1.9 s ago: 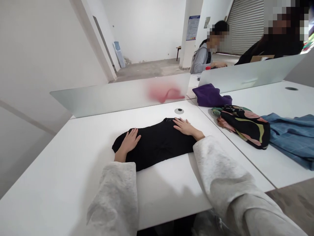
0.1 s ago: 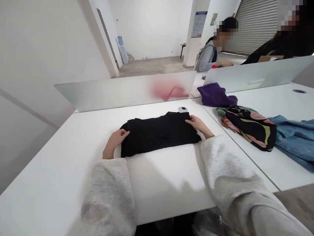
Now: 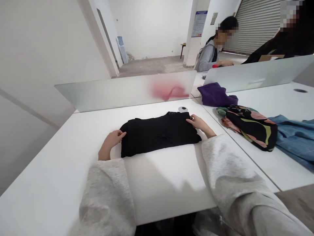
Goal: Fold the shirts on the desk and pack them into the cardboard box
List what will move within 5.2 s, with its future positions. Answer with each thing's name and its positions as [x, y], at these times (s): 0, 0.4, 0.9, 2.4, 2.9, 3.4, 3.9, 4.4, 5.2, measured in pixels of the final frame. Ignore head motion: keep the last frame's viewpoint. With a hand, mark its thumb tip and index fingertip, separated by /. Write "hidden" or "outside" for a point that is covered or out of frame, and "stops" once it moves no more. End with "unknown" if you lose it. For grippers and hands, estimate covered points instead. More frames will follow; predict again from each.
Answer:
black shirt: [160, 134] [160, 133] [157, 133] [171, 138] [158, 135] [150, 142] [148, 141] stops
left hand: [128, 133]/[123, 139] [145, 128]/[145, 129] [178, 147]/[174, 134] [171, 137]/[170, 132] [154, 130]/[163, 127] unknown
right hand: [187, 120]/[189, 120] [187, 123]/[195, 130] [182, 123]/[185, 121] unknown

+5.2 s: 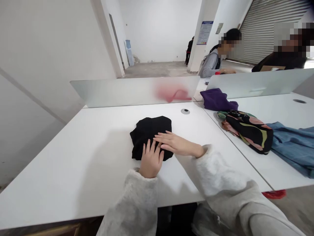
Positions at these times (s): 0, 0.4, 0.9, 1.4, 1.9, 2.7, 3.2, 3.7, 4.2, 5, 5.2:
black shirt: [152, 136] [152, 138] [153, 139] [153, 137] [156, 140] hidden outside outside outside outside outside
left hand: [162, 152]/[161, 143] [159, 151]/[159, 143] [141, 135]/[138, 136] [143, 136]/[139, 137] [147, 142]/[149, 140] unknown
right hand: [161, 147]/[152, 140] [158, 131]/[154, 124] [170, 123]/[172, 129] [165, 127]/[163, 127] [165, 128]/[162, 129] unknown

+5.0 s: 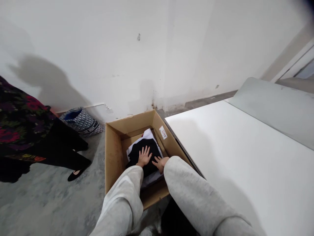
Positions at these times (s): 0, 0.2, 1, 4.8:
left hand: [151, 154]/[150, 148] [151, 154]/[149, 148] [153, 145]/[152, 146] outside
right hand: [158, 172]/[151, 163] [157, 173]/[151, 166] [170, 161]/[167, 160] outside

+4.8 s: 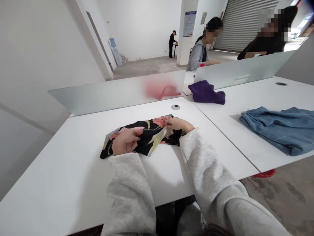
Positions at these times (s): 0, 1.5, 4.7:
black floral shirt: [145, 136] [145, 144] [134, 156]
left hand: [142, 131]/[139, 130] [142, 156]/[137, 154] [89, 211]/[96, 199]

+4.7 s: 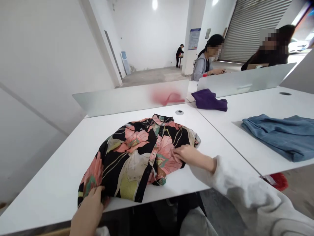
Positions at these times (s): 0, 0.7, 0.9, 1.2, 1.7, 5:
black floral shirt: [140, 153] [136, 144] [136, 146] [138, 143] [139, 145] [146, 146]
left hand: [99, 198]/[104, 190] [120, 178]/[123, 173] [132, 181]/[136, 177] [156, 160]/[154, 153] [144, 157]/[144, 151] [136, 172]/[138, 170]
right hand: [174, 155]/[173, 153] [174, 127]/[172, 127] [182, 128]/[182, 125] [169, 131]/[172, 126] unknown

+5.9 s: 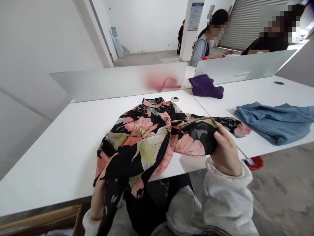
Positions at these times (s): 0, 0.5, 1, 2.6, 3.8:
black floral shirt: [147, 141] [145, 149] [149, 146] [161, 135] [154, 141]
left hand: [115, 164]/[125, 160] [128, 195]/[131, 165] [157, 129]/[156, 124] [142, 119]/[142, 111] [134, 187]/[137, 177]
right hand: [210, 135]/[203, 126] [191, 148]/[189, 145] [174, 148]/[170, 144] unknown

